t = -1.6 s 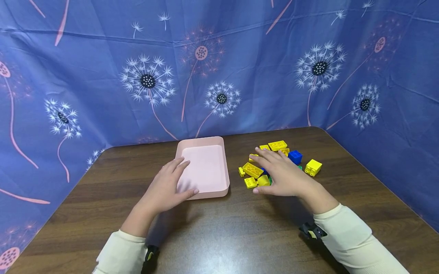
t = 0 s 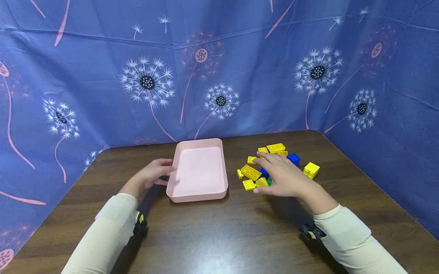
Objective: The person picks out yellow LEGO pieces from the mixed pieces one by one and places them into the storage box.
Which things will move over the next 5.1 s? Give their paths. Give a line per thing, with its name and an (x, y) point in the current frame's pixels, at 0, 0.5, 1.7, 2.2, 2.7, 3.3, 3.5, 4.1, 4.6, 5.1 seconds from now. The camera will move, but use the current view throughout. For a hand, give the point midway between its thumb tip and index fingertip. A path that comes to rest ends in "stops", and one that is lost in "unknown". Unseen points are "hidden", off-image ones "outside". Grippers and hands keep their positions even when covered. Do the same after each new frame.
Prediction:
yellow sloped LEGO brick: (261, 183) (261, 183) (261, 185) (260, 185) (260, 187) (258, 186) (256, 184) (246, 174) (235, 167) (220, 163)
right hand: (258, 176) (258, 176) (264, 186) (265, 189) (264, 191) (262, 191) (259, 189) (250, 180) (238, 173) (224, 167)

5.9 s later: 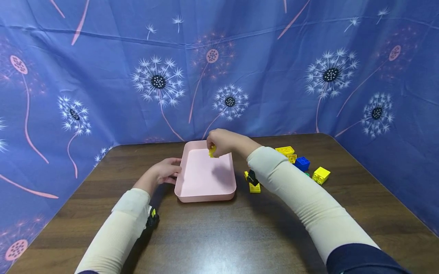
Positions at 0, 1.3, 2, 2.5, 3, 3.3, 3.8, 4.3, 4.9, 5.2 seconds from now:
yellow sloped LEGO brick: (212, 151) (211, 162) stops
right hand: (216, 154) (212, 159) (215, 157) (217, 155) (219, 155) (222, 156) (231, 160) (241, 165) (253, 172) (256, 175)

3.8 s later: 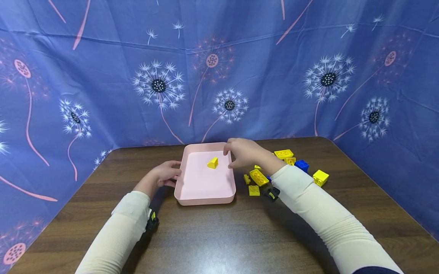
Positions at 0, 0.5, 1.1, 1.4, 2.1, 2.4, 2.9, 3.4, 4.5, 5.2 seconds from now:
yellow rectangular LEGO plate: (259, 177) (259, 177) (259, 177) (259, 177) (259, 177) (259, 177) (259, 177) (259, 176) (257, 170) (251, 167)
right hand: (230, 163) (241, 168) (252, 175) (255, 178) (256, 180) (256, 179) (256, 179) (256, 179) (254, 172) (248, 168)

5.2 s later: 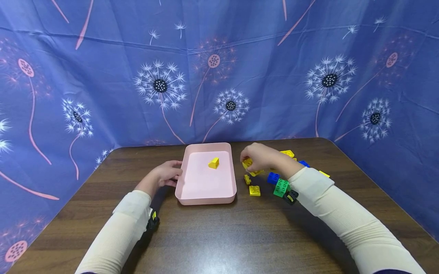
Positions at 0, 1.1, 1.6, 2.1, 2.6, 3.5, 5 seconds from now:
yellow rectangular LEGO plate: (252, 167) (228, 166) (216, 169) (206, 173) (203, 173) stops
right hand: (249, 168) (225, 167) (212, 171) (203, 174) (200, 173) (199, 169) (223, 163)

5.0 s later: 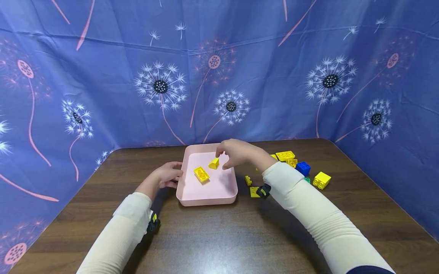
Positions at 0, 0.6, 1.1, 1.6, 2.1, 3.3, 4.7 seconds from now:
yellow square LEGO plate: (254, 192) (254, 192) (254, 192) (255, 192) (254, 192) (253, 181) (226, 171)
right hand: (223, 164) (239, 169) (253, 183) (258, 197) (257, 199) (255, 187) (227, 177)

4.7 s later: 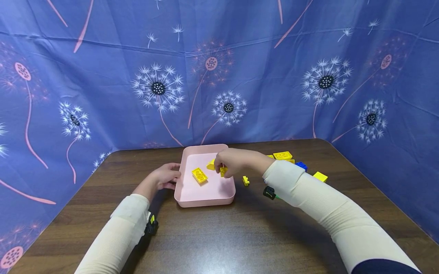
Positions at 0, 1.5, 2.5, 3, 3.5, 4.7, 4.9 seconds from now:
yellow square LEGO plate: (224, 171) (217, 173) (213, 177) stops
right hand: (225, 177) (215, 175) (214, 175) (222, 170) (236, 170) (248, 184) (247, 185)

